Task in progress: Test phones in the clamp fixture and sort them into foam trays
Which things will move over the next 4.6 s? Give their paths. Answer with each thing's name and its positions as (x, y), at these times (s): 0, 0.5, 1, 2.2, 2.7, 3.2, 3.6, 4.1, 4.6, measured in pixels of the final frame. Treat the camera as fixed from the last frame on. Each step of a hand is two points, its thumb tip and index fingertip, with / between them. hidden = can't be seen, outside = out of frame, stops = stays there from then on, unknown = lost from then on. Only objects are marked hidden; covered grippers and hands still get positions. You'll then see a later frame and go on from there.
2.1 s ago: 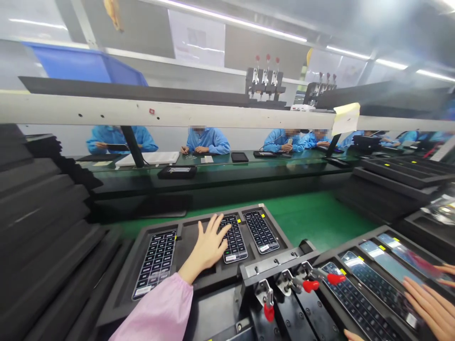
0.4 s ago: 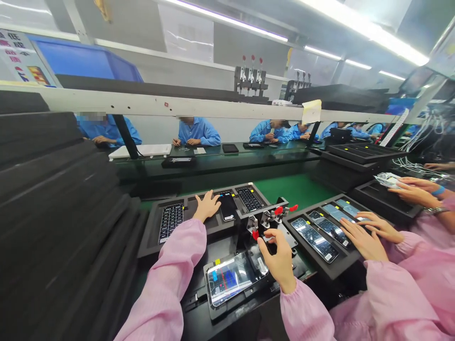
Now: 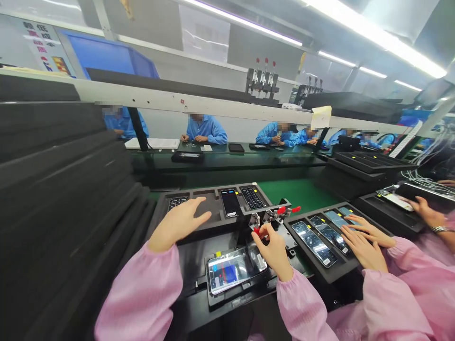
smartphone with yellow sticker: (235, 269) (235, 271) (244, 267) hidden hidden (242, 250) (243, 263) (245, 262) (258, 261)
black sliding phone holder: (238, 284) (239, 285) (250, 280) hidden hidden hidden (249, 277) (250, 276) (263, 273)
red-handled toggle clamp: (257, 231) (260, 204) stops
red-handled toggle clamp: (282, 211) (282, 211) (280, 231) (269, 229) (269, 229) (269, 229) (271, 225) (282, 212) (282, 212)
red-handled toggle clamp: (296, 209) (296, 209) (296, 209) (296, 209) (296, 209) (296, 209) (296, 209) (296, 209) (294, 224)
left hand: (207, 212)/(205, 199) (217, 305)/(217, 247) (234, 296)/(234, 254) (249, 198)/(250, 194) (256, 208)/(262, 203) (223, 214)/(226, 203) (237, 296)/(231, 242) (237, 300)/(235, 248) (254, 294)/(246, 251)
right hand: (255, 233)/(260, 236) (274, 222)/(282, 224) (282, 235)/(279, 236) unknown

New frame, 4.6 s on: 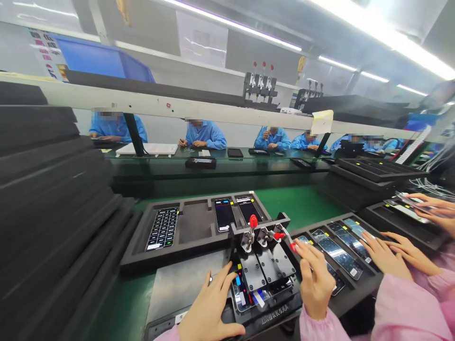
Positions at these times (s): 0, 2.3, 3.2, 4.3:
smartphone with yellow sticker: (250, 292) (253, 286) (248, 292) (171, 325)
black sliding phone holder: (256, 309) (259, 302) (252, 317) outside
red-handled toggle clamp: (294, 246) (288, 233) stops
left hand: (245, 338)/(238, 276) (211, 234)/(210, 219) (225, 334)/(229, 274) (94, 325)/(112, 301)

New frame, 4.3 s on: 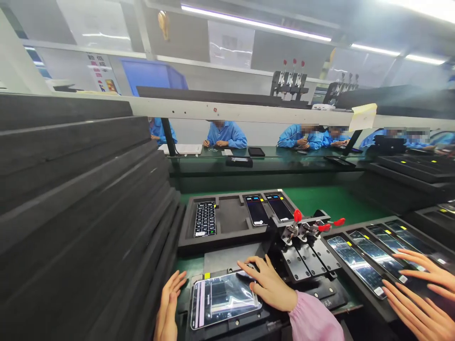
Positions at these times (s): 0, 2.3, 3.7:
smartphone with yellow sticker: (225, 298) (230, 215) (230, 215)
smartphone with yellow sticker: (256, 209) hidden (258, 287)
black sliding phone holder: (229, 319) (229, 319) (265, 311)
left hand: (172, 287)/(177, 272) (175, 293)/(179, 277) (244, 272)/(248, 276)
right hand: (254, 285)/(238, 264) (237, 187)/(248, 188) (301, 232)/(302, 222)

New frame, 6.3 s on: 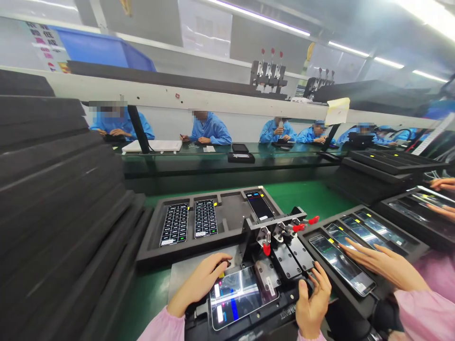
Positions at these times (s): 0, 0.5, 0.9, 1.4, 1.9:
left hand: (227, 262)/(234, 259) (226, 264)/(233, 259) (209, 315)/(216, 264) outside/(214, 281) outside/(213, 281)
right hand: (301, 279)/(315, 270) (303, 282)/(317, 272) (272, 254)/(278, 242) (263, 249)/(270, 242) (264, 250)/(270, 241)

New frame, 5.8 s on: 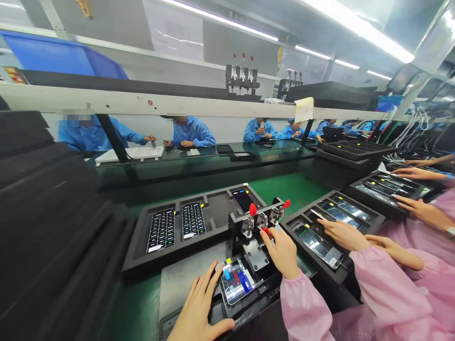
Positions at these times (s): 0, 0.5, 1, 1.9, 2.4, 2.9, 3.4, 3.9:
smartphone with yellow sticker: (238, 280) (246, 276) (255, 273) stops
black sliding phone holder: (244, 297) (252, 292) (261, 286) stops
red-handled toggle clamp: (265, 231) (274, 214) stops
red-handled toggle clamp: (287, 205) (287, 205) (278, 224) stops
left hand: (227, 317)/(222, 268) (239, 315)/(231, 262) (246, 306)/(243, 264) unknown
right hand: (262, 232)/(267, 238) (288, 212)/(293, 197) (278, 243)/(278, 229) (276, 225)/(276, 233) stops

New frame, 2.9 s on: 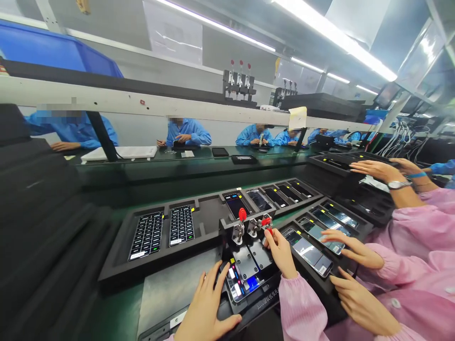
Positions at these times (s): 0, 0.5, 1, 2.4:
smartphone with yellow sticker: (245, 281) (245, 280) (245, 280) (187, 315)
black sliding phone holder: (251, 298) (250, 298) (250, 298) outside
red-handled toggle clamp: (269, 230) (270, 230) (270, 231) (281, 219)
left hand: (233, 314)/(230, 264) (233, 315)/(230, 265) (235, 318)/(232, 272) outside/(174, 288)
right hand: (266, 232)/(267, 241) (266, 232)/(267, 241) (266, 233)/(267, 242) (211, 295)/(193, 272)

